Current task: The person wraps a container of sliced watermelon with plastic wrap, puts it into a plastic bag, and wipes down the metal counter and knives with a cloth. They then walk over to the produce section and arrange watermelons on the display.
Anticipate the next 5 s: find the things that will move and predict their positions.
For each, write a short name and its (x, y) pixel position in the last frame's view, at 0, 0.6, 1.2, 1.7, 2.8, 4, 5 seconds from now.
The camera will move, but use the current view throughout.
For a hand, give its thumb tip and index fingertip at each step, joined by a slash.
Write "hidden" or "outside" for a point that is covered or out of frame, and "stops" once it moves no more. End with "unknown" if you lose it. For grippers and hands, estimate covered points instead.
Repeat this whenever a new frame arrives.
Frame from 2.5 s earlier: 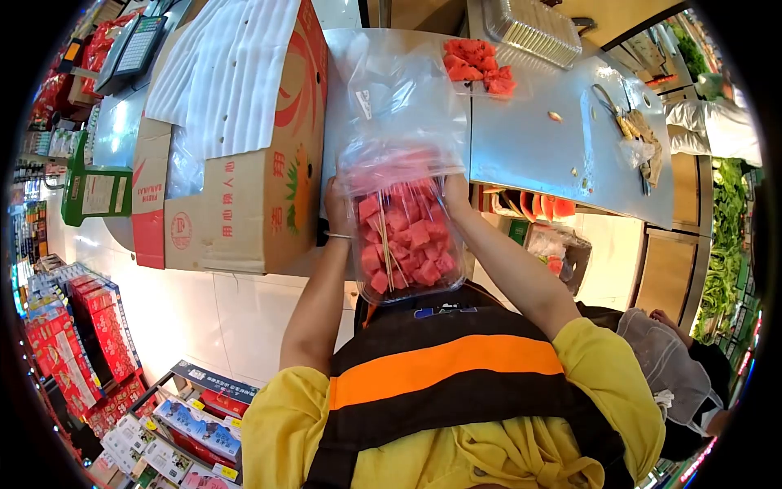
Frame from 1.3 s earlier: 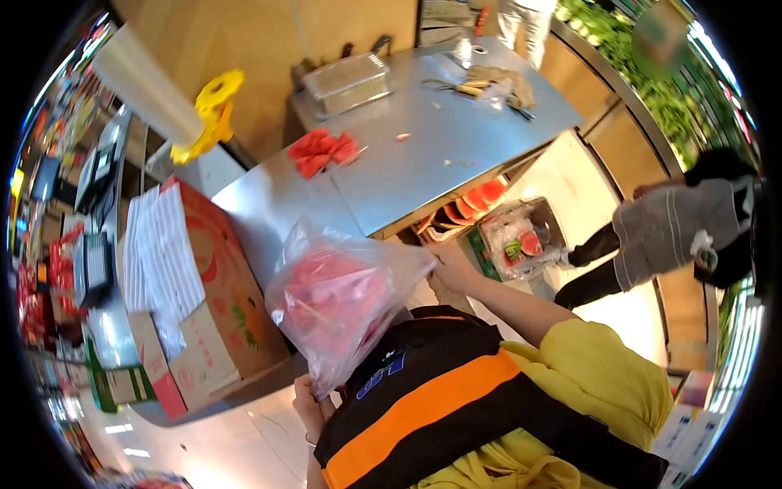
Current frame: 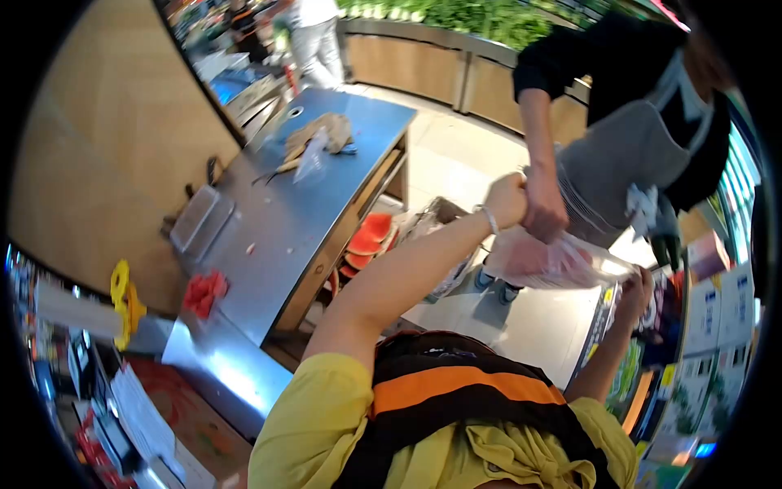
clear container of watermelon cubes: (528, 259) (570, 253) hidden hidden hidden hidden hidden
clear plastic bag: (556, 260) (580, 248) hidden hidden hidden hidden hidden
clear disposable glove: (312, 156) (312, 156) (310, 155) (310, 195) (259, 192) (271, 141) (298, 185)
beige cleaning cloth: (321, 132) (321, 132) (321, 132) (321, 132) (321, 132) (320, 79) (293, 116)
left hand: (522, 189)/(524, 188) (461, 241)/(460, 235) (267, 253)/(267, 254) (298, 187)/(301, 183) (226, 173)/(249, 159) (266, 109)/(272, 96) (313, 145)/(310, 129)
right hand: (635, 271)/(634, 266) (563, 309)/(543, 300) (308, 171)/(307, 165) (298, 184)/(297, 180) (303, 144)/(307, 142) (346, 52)/(332, 53) (292, 125)/(287, 123)

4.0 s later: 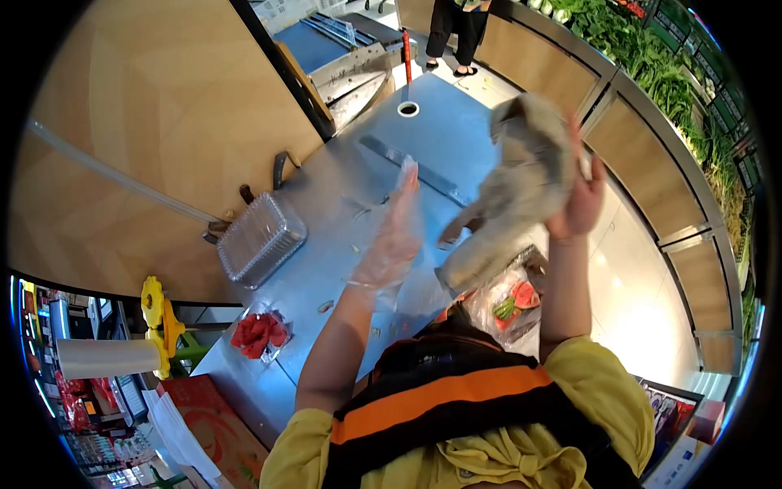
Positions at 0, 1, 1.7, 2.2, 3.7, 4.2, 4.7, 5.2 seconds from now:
clear disposable glove: (393, 232) (415, 272) (427, 242) (407, 259) (415, 286) (401, 252) (370, 252) (403, 273)
beige cleaning cloth: (519, 183) (451, 235) (527, 265) (505, 280) (450, 261) (471, 197) (428, 261) (440, 246)
left hand: (419, 251)/(419, 170) (452, 244)/(453, 212) (485, 222)/(441, 156) (478, 239)/(405, 167) (466, 255)/(448, 195) (429, 225)/(421, 179) (392, 222)/(394, 191) (366, 250)/(404, 205)
right hand: (581, 157)/(547, 126) (454, 277)/(442, 256) (528, 255)/(518, 226) (472, 251)/(481, 218) (421, 262)/(418, 236) (374, 235)/(366, 198) (408, 277)/(393, 250) (413, 238)/(415, 209)

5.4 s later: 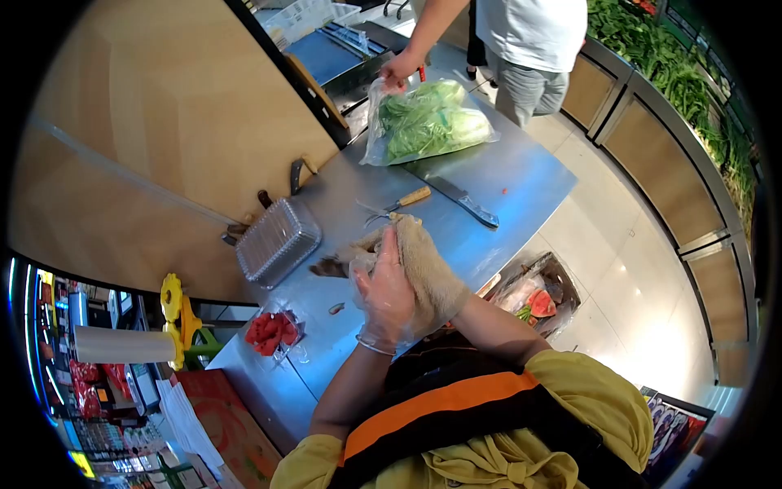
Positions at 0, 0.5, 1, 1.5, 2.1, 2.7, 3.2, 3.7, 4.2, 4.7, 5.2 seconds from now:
clear disposable glove: (385, 291) (341, 286) (353, 289) (316, 244) (355, 286) (398, 331) (403, 401) (377, 416) (381, 386) hidden hidden
beige cleaning cloth: (422, 269) (411, 249) (388, 236) (414, 290) (364, 285) (440, 267) (476, 365) (446, 383) (427, 363) (449, 380) (516, 343)
left hand: (343, 267)/(396, 228) (278, 284)/(340, 226) (386, 271)/(351, 223) (353, 220)/(318, 187) (363, 225)/(353, 210) (358, 283)/(415, 256) (345, 430)/(371, 402) (373, 420)/(377, 418) (378, 407)/(374, 400) (403, 369)/(395, 366) (417, 390)/(411, 391)
right hand: (392, 241)/(391, 225) (367, 245)/(369, 236) (352, 243)/(350, 220) (398, 291)/(384, 259) (388, 330)/(365, 303) (418, 263)/(413, 244) (458, 351)/(455, 348) (430, 388)/(428, 371) (415, 364)/(415, 355) (433, 380)/(432, 375) (502, 334)/(504, 340)

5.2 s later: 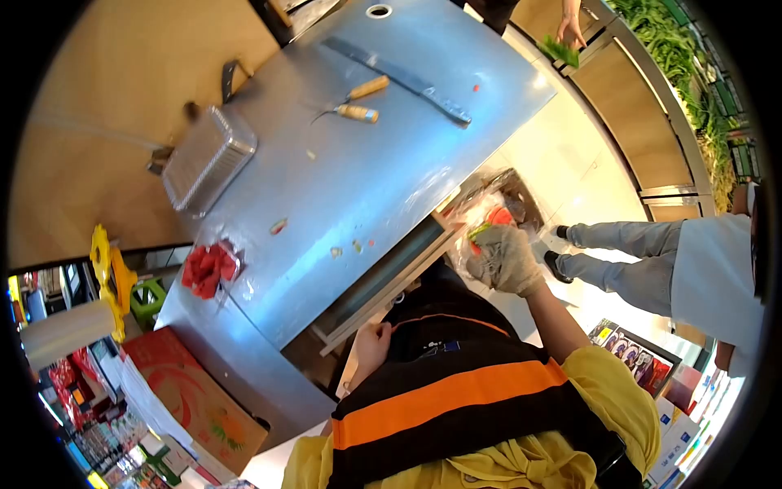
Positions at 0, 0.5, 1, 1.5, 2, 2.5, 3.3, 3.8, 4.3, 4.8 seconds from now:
beige cleaning cloth: (503, 257) (559, 139) (467, 96) (172, 209) (181, 246) (248, 251) (212, 294) (227, 317) (254, 298) (239, 255)
clear tray of watermelon scraps: (211, 269) (211, 269) (211, 269) (215, 269) (220, 338) (208, 349) (208, 340) (210, 342) (219, 328) (210, 332)
left hand: (384, 319)/(377, 321) (369, 289)/(362, 287) (307, 285)/(313, 288) (208, 310)/(207, 299) (220, 374)/(216, 366) (225, 366)/(199, 351) (208, 326)/(204, 327) (193, 313)/(191, 315) (220, 315)/(211, 313) (222, 318)/(203, 311)
right hand: (487, 246)/(488, 253) (535, 131)/(538, 116) (463, 89)/(448, 73) (134, 174)/(145, 177) (179, 256)/(171, 252) (255, 277)/(243, 266) (203, 303)/(196, 305) (202, 318)/(211, 332) (264, 349)/(269, 342) (232, 299)/(229, 283)

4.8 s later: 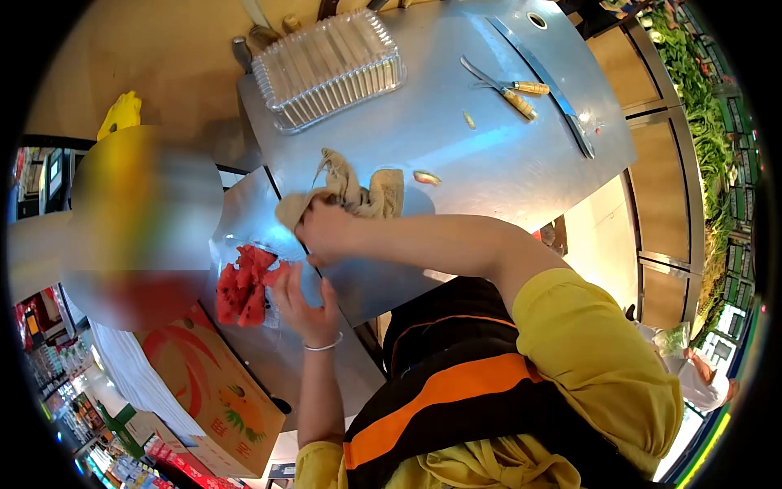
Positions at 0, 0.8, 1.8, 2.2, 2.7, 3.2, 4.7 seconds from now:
beige cleaning cloth: (342, 198) (357, 236) (396, 227) (534, 195) (606, 202) (412, 187) (538, 151)
left hand: (320, 279)/(296, 265) (387, 265)/(376, 254) (415, 287)/(413, 279) (470, 274)/(471, 267) (492, 289)/(488, 283) (377, 213)/(365, 204) (521, 95)/(530, 85)
right hand: (315, 252)/(311, 230) (324, 285)/(319, 279) (375, 264)/(366, 249) (519, 210)/(518, 193) (613, 195)/(616, 186) (400, 234)/(380, 206) (523, 191)/(518, 160)

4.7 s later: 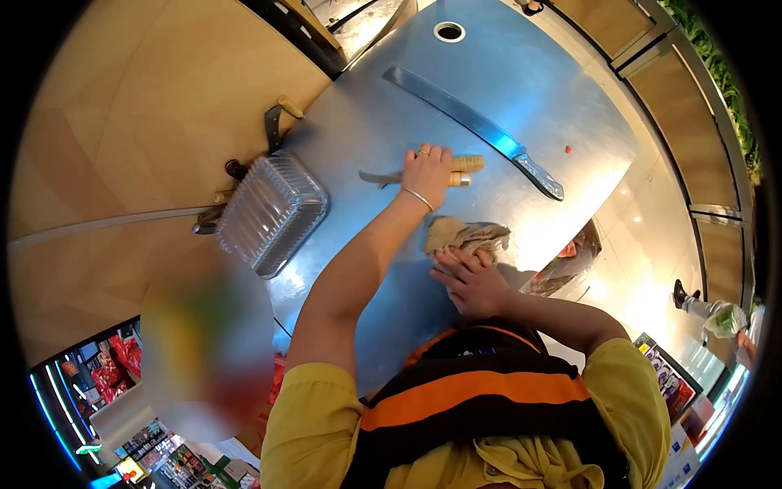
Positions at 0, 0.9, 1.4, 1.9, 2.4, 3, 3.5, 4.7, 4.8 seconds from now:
beige cleaning cloth: (467, 241) (351, 137) (449, 185) (543, 211) (547, 211) (616, 160) (619, 245) (626, 246) (588, 239)
small curved wooden-handled knife: (452, 164) (374, 287) (390, 177) (381, 171) (383, 164) stops
small wooden-handled paring knife: (415, 178) (376, 306) (394, 195) (392, 198) stops
long steel melon knife: (480, 126) (480, 126) (480, 126) (480, 126) (464, 117) (372, 263) (532, 214) (570, 214) (591, 208)
left hand: (438, 174)/(446, 154) (373, 303)/(360, 291) (388, 206)/(378, 188) (464, 171)/(444, 155) (517, 141)/(506, 151) (411, 351)/(406, 335) (528, 306)/(527, 291) (542, 283)/(533, 276) (540, 286)/(533, 278)
right hand: (453, 294)/(436, 269) (329, 151)/(326, 127) (420, 229)/(424, 197) (527, 250)/(532, 226) (533, 256)/(533, 232) (603, 159)/(612, 146) (611, 275)/(616, 238) (620, 284)/(628, 252) (583, 287)/(584, 262)

